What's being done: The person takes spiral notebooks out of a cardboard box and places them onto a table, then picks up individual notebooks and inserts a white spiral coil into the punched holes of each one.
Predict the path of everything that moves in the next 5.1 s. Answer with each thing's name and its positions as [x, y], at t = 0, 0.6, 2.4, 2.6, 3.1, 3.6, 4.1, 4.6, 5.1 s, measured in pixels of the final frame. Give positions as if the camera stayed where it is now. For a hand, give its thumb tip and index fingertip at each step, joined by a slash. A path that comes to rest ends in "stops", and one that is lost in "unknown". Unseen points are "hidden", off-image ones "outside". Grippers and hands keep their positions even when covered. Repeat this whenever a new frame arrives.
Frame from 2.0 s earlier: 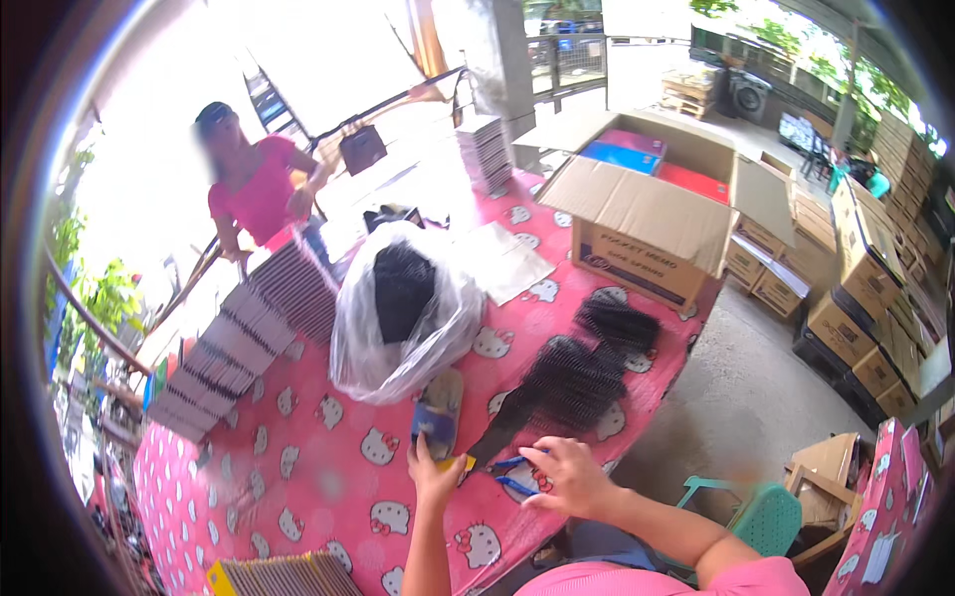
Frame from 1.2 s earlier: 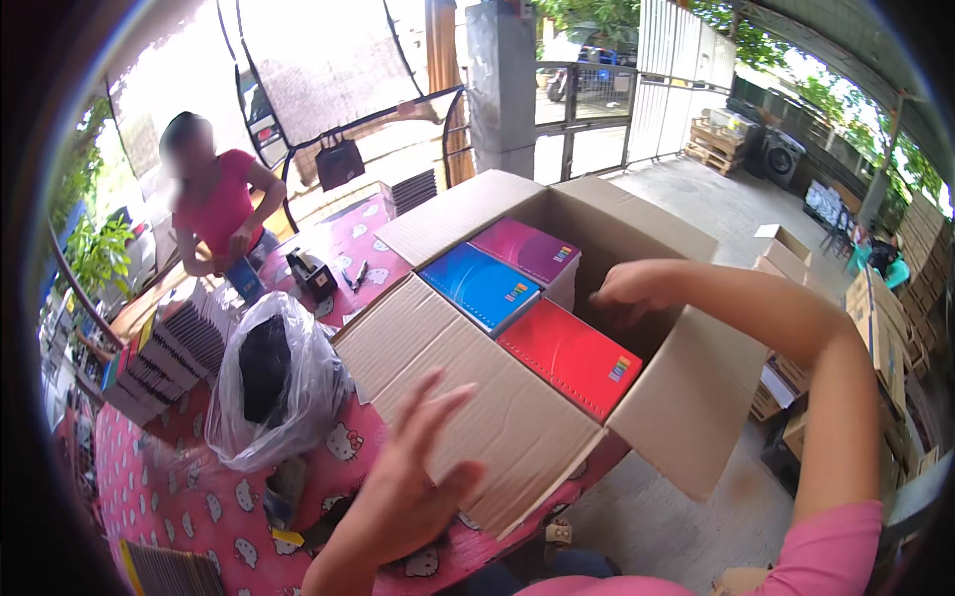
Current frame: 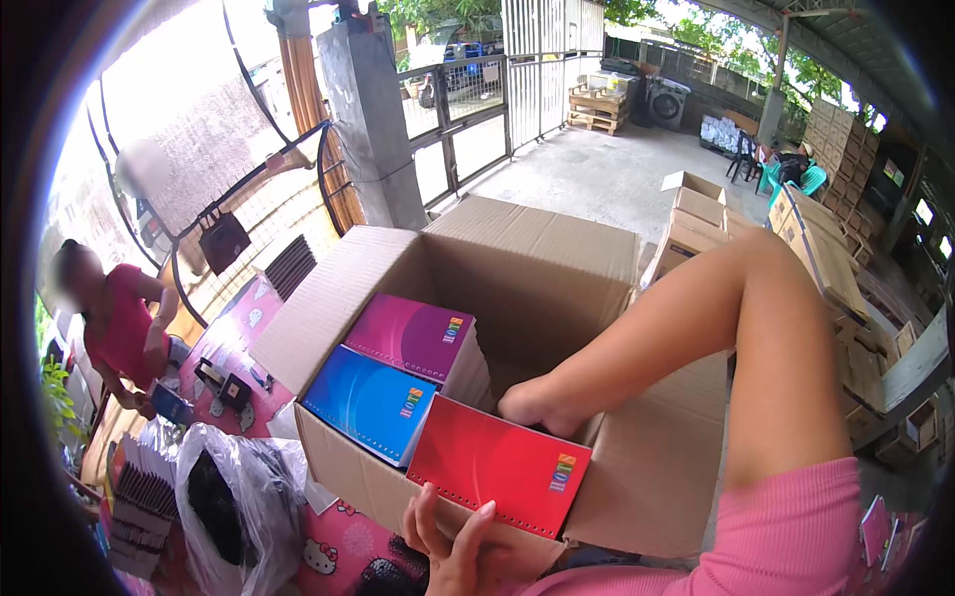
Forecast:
first bundle of red notebooks: [498, 465] [492, 467] hidden outside outside outside stops
second bundle of red notebooks: hidden hidden hidden hidden hidden hidden hidden [420, 418] outside
left hand: [507, 542]/[493, 509] [503, 548]/[453, 501] unknown
right hand: [494, 417]/[497, 430] [464, 400]/[466, 472] [352, 562]/[332, 513] unknown

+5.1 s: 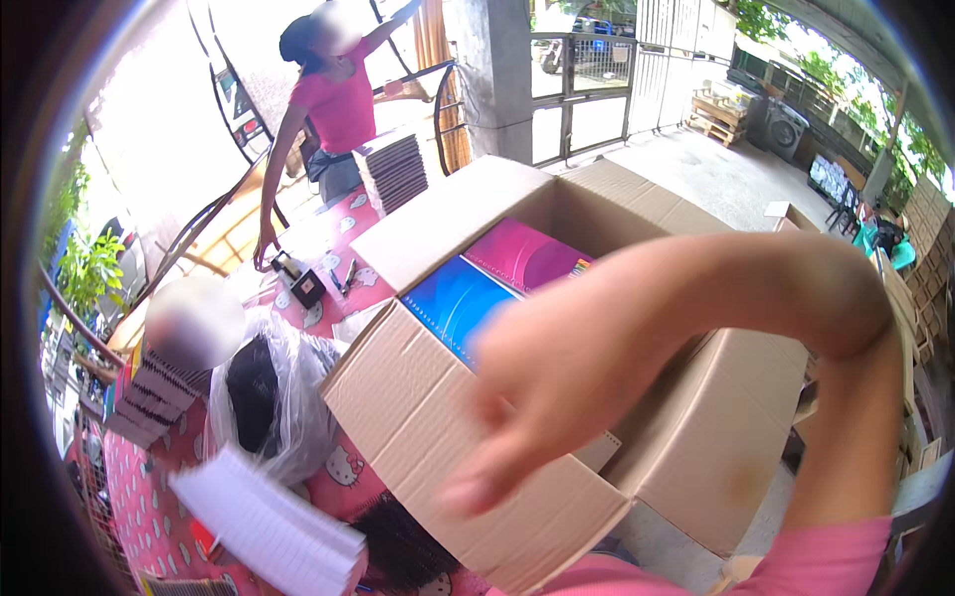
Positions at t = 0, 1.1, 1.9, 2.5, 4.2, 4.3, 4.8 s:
second bundle of red notebooks: [272, 529] [324, 572] [345, 516] [309, 489] [325, 493] [329, 492] [316, 496]
left hand: [237, 552]/[254, 486] [287, 575]/[297, 511] [296, 541]/[313, 494] [288, 530]/[275, 488] [311, 523]/[294, 499] [314, 522]/[299, 502] [286, 534]/[281, 516]
right hand: [478, 499]/[558, 427] [592, 396]/[597, 379] [309, 420]/[315, 411] [318, 514]/[310, 455] [320, 482]/[328, 474] [326, 487]/[330, 477] [323, 515]/[303, 483]

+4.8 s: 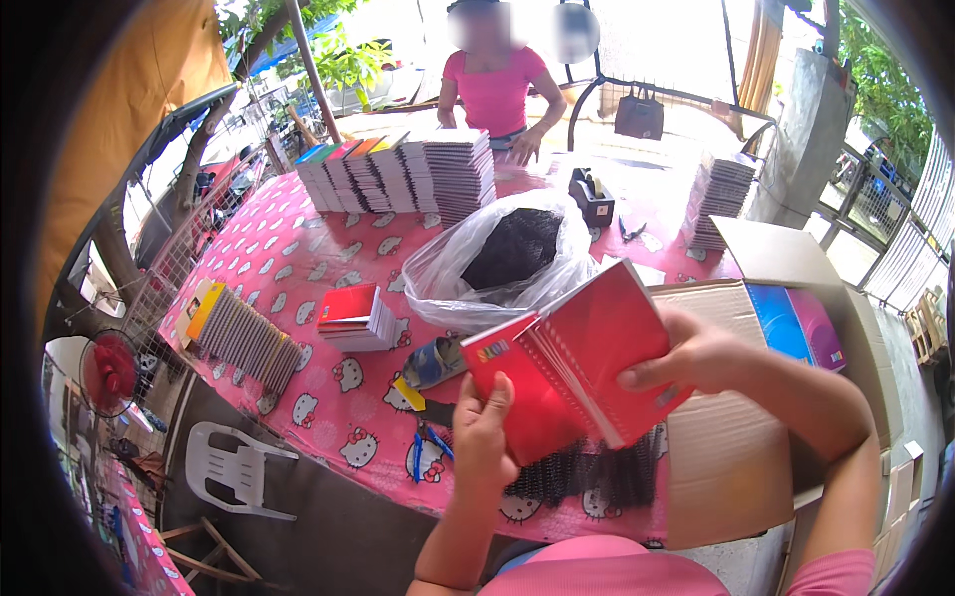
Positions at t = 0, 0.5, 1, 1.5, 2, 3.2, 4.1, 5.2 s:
second bundle of red notebooks: [579, 365] [542, 461] [533, 460] [369, 415] [363, 369] [356, 376] stops
third bundle of red notebooks: hidden hidden hidden hidden hidden hidden [790, 462] [817, 443]
left hand: [497, 374]/[500, 357] [428, 415]/[508, 388] [486, 450]/[529, 412] [340, 425]/[349, 407] [353, 364]/[352, 368] [338, 400]/[339, 395] [332, 402]/[334, 395] [328, 394]/[333, 389]
right hand: [619, 383]/[598, 347] [581, 433]/[516, 412] [547, 419]/[474, 385] [823, 450]/[824, 449] [767, 439]/[758, 444] [761, 430]/[746, 435] [785, 438]/[763, 438] [821, 395]/[794, 404]

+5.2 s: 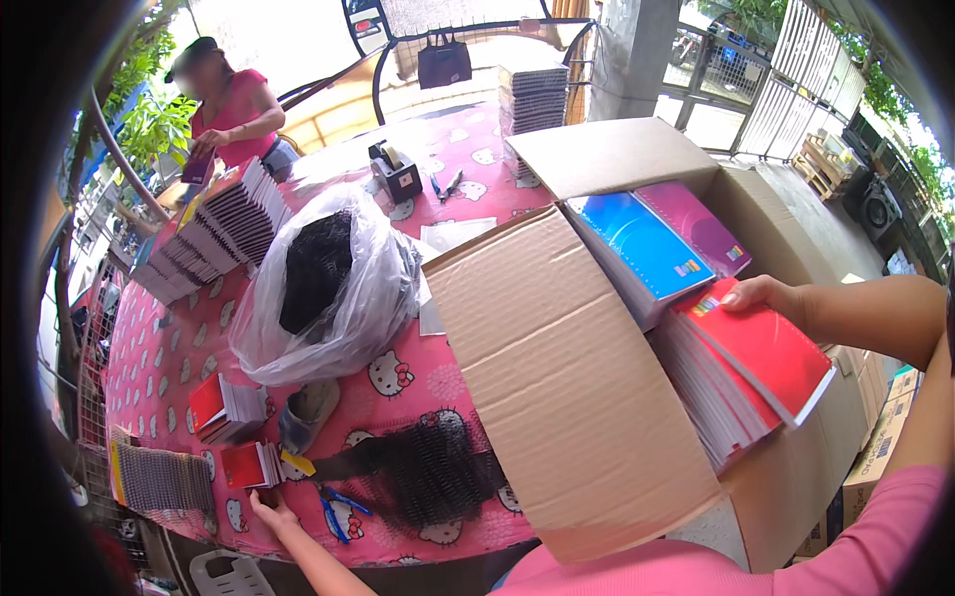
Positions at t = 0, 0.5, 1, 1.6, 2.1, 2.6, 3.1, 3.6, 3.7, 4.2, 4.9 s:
third bundle of red notebooks: [742, 365] [802, 335] [829, 292] [303, 548] [284, 537] [278, 535] [280, 531] [284, 530] [284, 527] [197, 402] [202, 394]
single red notebook: hidden hidden hidden hidden hidden hidden hidden hidden hidden [249, 534] [226, 508]
left hand: [249, 488]/[251, 480] [296, 531]/[304, 528] outside [255, 568]/[267, 506] [268, 540]/[268, 518] [264, 533]/[276, 519] [269, 532]/[278, 520] [275, 529]/[280, 519] [274, 530]/[280, 517] [232, 534]/[237, 515] [209, 497]/[224, 459]
right hand: [726, 310]/[694, 325] [839, 235]/[818, 246] [848, 248]/[826, 248] [263, 507]/[284, 507] [277, 517]/[296, 510] [272, 528]/[286, 514] [272, 526]/[287, 517] [273, 526]/[288, 514] [274, 526]/[290, 510] [202, 412]/[198, 379] [222, 514]/[234, 470]

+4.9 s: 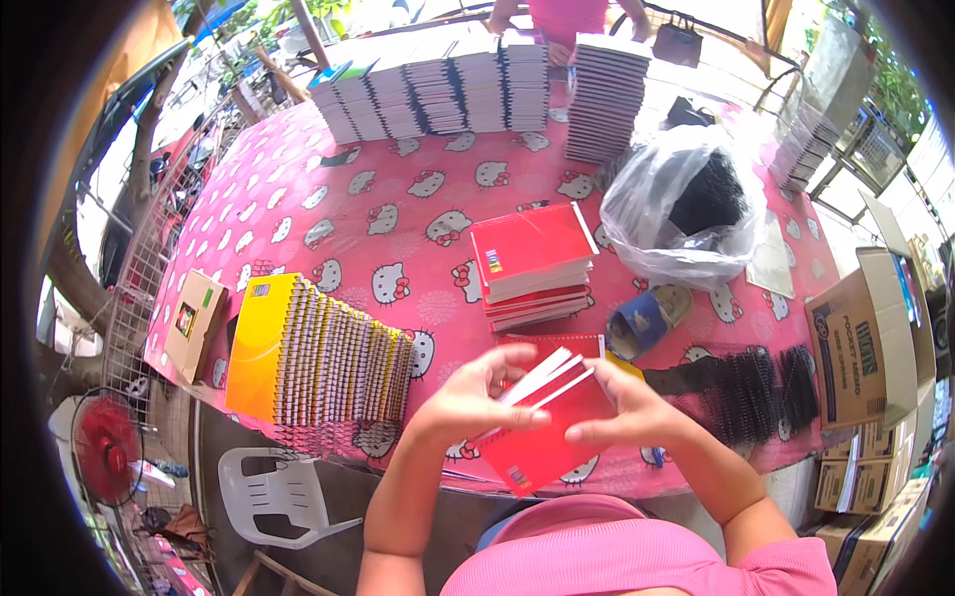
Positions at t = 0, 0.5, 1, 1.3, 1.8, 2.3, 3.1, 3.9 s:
second bundle of red notebooks: [564, 347] [564, 366] [560, 409] [573, 408] stops
single red notebook: [546, 426] [566, 360] [540, 399] [552, 399] [543, 395] stops
spiral binding coil: hidden hidden hidden hidden hidden [730, 379] [635, 396] [618, 390]
left hand: [545, 408]/[532, 350] [521, 358]/[485, 347] [502, 407]/[481, 376] [498, 407]/[446, 367] [563, 413]/[562, 375] [588, 398]/[581, 372] [586, 400]/[584, 382] [581, 402]/[583, 380]
right hand: [569, 436]/[568, 368] [606, 354]/[630, 327] [580, 410]/[559, 388] [584, 395]/[608, 371] [574, 410]/[583, 394] [717, 372]/[729, 364] [615, 399]/[621, 380] [606, 397]/[619, 379]

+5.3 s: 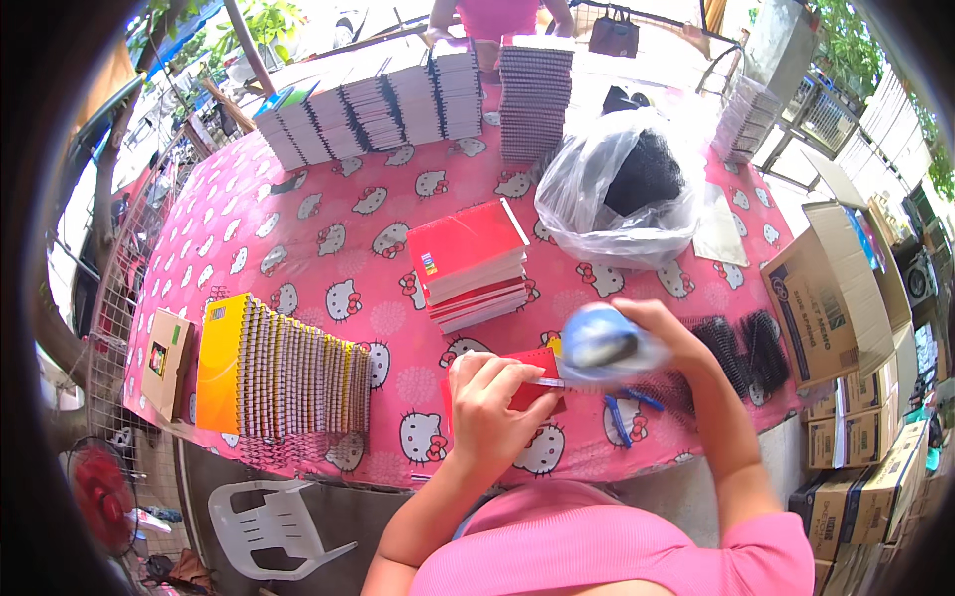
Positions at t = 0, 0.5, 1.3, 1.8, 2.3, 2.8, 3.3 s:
single red notebook: [504, 384] [531, 387] [538, 390] [503, 383] [502, 379] [418, 382] [372, 420]
spiral binding coil: [564, 383] [545, 382] [543, 386] [532, 386] [529, 380] [391, 376] [353, 435]
blue and beige slipper: [612, 346] [598, 315] stops
blue-handled pliers: [627, 408] [627, 408] [627, 408] [614, 417] [567, 445] [619, 414] hidden
left hand: [551, 391]/[534, 375] [514, 391]/[490, 363] [511, 400]/[494, 385] [534, 425]/[517, 424] [530, 418]/[518, 410] [389, 428]/[370, 431] [382, 457]/[365, 455]
right hand: [607, 356]/[602, 328] [582, 344]/[581, 315] [613, 336]/[626, 308] [613, 431]/[622, 396] [570, 459]/[560, 415] [617, 429]/[621, 399] [401, 411]/[401, 394]

